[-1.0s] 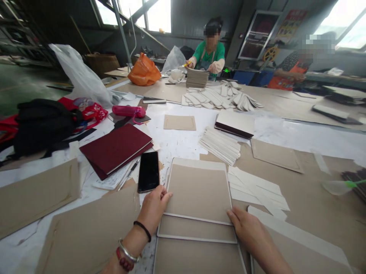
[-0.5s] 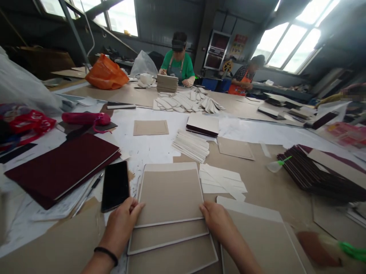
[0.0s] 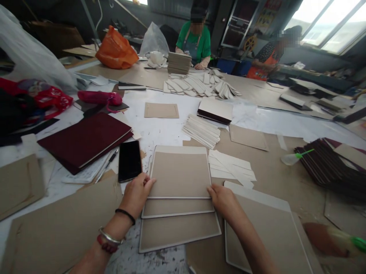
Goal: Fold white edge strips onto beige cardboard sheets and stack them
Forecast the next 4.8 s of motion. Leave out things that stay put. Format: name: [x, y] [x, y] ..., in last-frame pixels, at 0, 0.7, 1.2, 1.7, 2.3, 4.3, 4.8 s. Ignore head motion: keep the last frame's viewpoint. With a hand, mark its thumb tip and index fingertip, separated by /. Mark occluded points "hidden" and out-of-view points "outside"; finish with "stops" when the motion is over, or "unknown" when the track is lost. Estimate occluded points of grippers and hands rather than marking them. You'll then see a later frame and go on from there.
right hand: [210, 188]/[210, 195] [215, 191]/[209, 191] [183, 170]/[187, 152] [189, 168]/[191, 154] [255, 203]/[249, 194] [222, 121]/[221, 119] [223, 118]/[222, 117]

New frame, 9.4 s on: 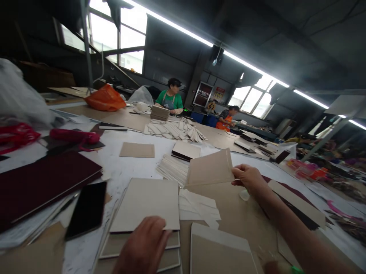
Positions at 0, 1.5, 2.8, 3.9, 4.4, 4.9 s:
maroon cover board with white backing: [148, 204] [133, 243] [154, 180] stops
beige cardboard sheet: [210, 168] [138, 196] [150, 204] [143, 210] [156, 199] [148, 208]
left hand: [169, 233]/[171, 236] [111, 196]/[110, 200] [117, 223]/[116, 222] unknown
right hand: [230, 170]/[232, 172] [163, 214]/[161, 224] [173, 206]/[178, 214] [177, 212]/[177, 218] stops

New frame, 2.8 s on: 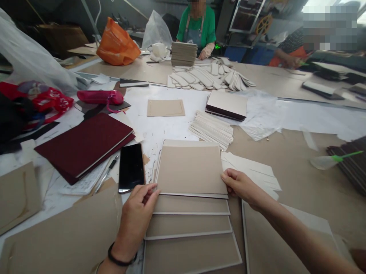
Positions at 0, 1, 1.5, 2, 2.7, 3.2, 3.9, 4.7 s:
beige cardboard sheet: [190, 170] [184, 175] [196, 164] [188, 172] stops
right hand: [220, 175]/[227, 184] [224, 181]/[225, 187] [221, 182]/[221, 185] [223, 179]/[225, 186] stops

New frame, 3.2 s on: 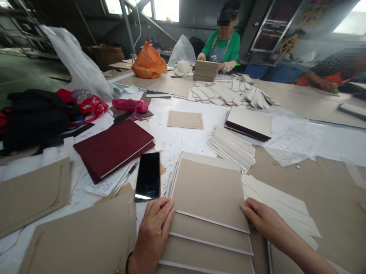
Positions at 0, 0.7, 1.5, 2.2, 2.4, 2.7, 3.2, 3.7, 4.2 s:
left hand: [171, 210]/[176, 200] [175, 215]/[178, 202] [174, 212]/[180, 202] [183, 214]/[182, 206] [185, 211]/[182, 208] [182, 210]/[191, 201] [192, 219]/[196, 203] stops
right hand: [243, 205]/[250, 215] [244, 206]/[245, 212] [243, 206]/[244, 212] stops

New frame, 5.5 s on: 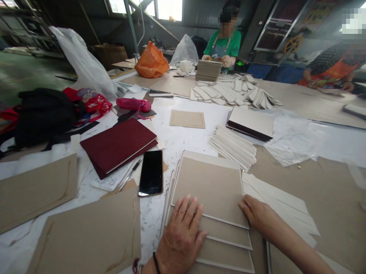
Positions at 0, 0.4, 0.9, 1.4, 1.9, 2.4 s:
left hand: [202, 231]/[204, 207] [202, 230]/[205, 208] [202, 228]/[208, 211] [199, 224]/[207, 210] [202, 228]/[207, 212] [203, 228]/[210, 212]

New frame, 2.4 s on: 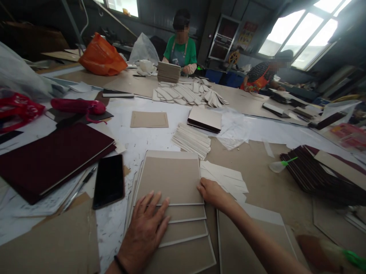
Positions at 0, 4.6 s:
beige cardboard sheet: [170, 180] [164, 192]
right hand: [199, 186]/[200, 188] [297, 259]/[289, 249]

